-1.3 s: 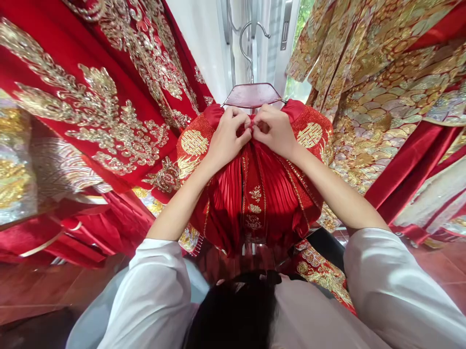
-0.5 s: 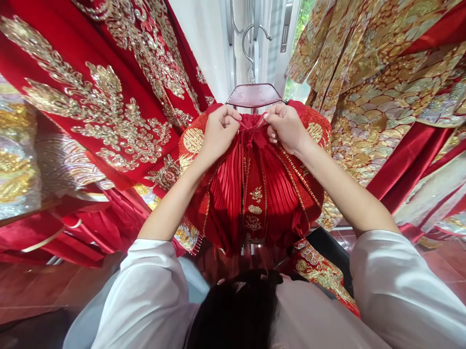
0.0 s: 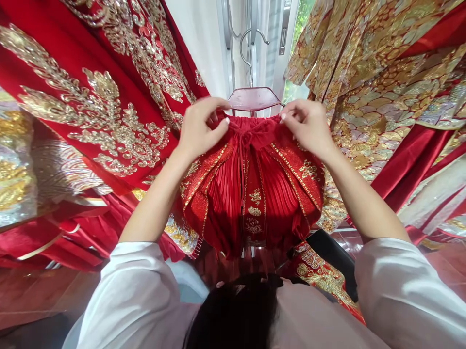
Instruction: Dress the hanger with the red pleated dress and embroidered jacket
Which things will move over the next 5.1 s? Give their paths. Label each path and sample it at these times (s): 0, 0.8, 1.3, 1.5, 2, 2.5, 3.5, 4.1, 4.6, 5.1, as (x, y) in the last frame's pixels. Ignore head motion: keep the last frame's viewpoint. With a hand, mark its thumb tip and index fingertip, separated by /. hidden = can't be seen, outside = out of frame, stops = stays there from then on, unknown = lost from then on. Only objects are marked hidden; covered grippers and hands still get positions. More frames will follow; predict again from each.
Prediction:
red pleated dress: (253, 182) (255, 176) (257, 175) (259, 175) (262, 171) (262, 171) (257, 174) (258, 172) (258, 175) (254, 174)
left hand: (229, 122)/(229, 112) (219, 116)/(212, 123) (186, 136)/(196, 139) (190, 136)/(197, 144) (190, 145)/(189, 159) (209, 188)/(207, 181) (220, 118)/(216, 113) (203, 112)/(205, 132) (194, 120)/(202, 129) (198, 113)/(192, 126)
right hand: (280, 118)/(282, 118) (297, 115)/(291, 115) unknown

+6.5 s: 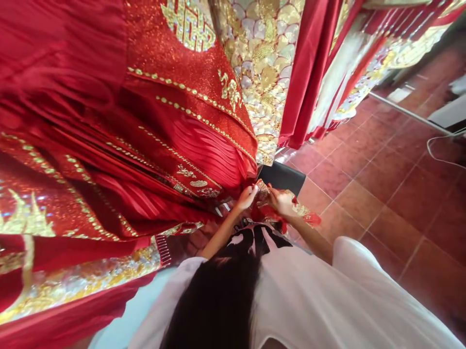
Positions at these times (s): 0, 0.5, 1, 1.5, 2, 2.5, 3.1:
red jacket with gold embroidery: (280, 206) (208, 214) (112, 326) (52, 256) (84, 216) (28, 234) (85, 218)
left hand: (259, 187)/(259, 192) (188, 213)/(181, 207) outside unknown
right hand: (270, 193)/(267, 192) (233, 209)/(219, 204) (108, 280)/(123, 257) unknown

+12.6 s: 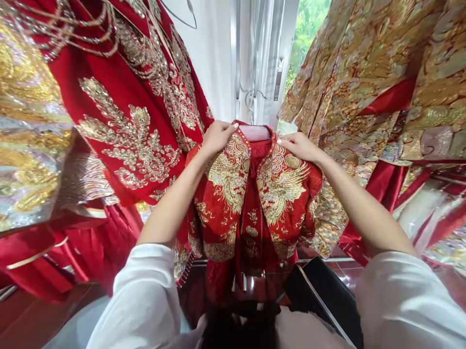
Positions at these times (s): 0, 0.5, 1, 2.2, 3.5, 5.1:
left hand: (238, 122)/(227, 135) (220, 140)/(213, 152) (214, 150)/(216, 155) (246, 230)/(251, 232) (241, 255)/(237, 255) (249, 260)/(243, 252)
right hand: (282, 133)/(286, 149) (297, 151)/(289, 151) (299, 154)/(292, 155) (247, 210)/(250, 228) unknown

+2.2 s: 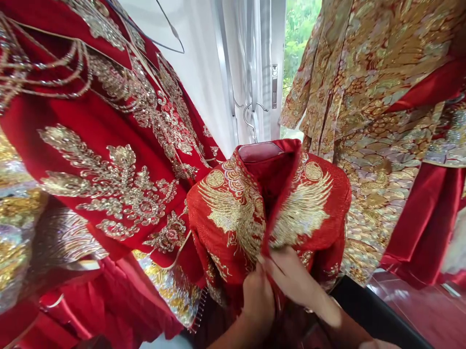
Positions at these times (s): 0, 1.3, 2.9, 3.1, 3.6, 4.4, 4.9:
red jacket with gold embroidery: (266, 218) (265, 203) (264, 203) (266, 203) (266, 205) stops
left hand: (263, 266)/(270, 267) (261, 294)/(256, 292) (272, 303)/(262, 288) (268, 300)/(259, 286) (268, 300)/(260, 290) (263, 302)/(259, 312) (271, 297)/(264, 297)

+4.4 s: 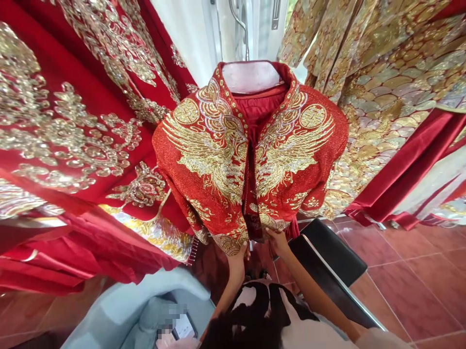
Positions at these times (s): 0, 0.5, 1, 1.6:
left hand: (247, 242)/(243, 249) (254, 239)/(248, 239) (251, 234)/(241, 227) (250, 236)/(240, 229)
right hand: (267, 231)/(270, 224) (257, 237)/(261, 237) stops

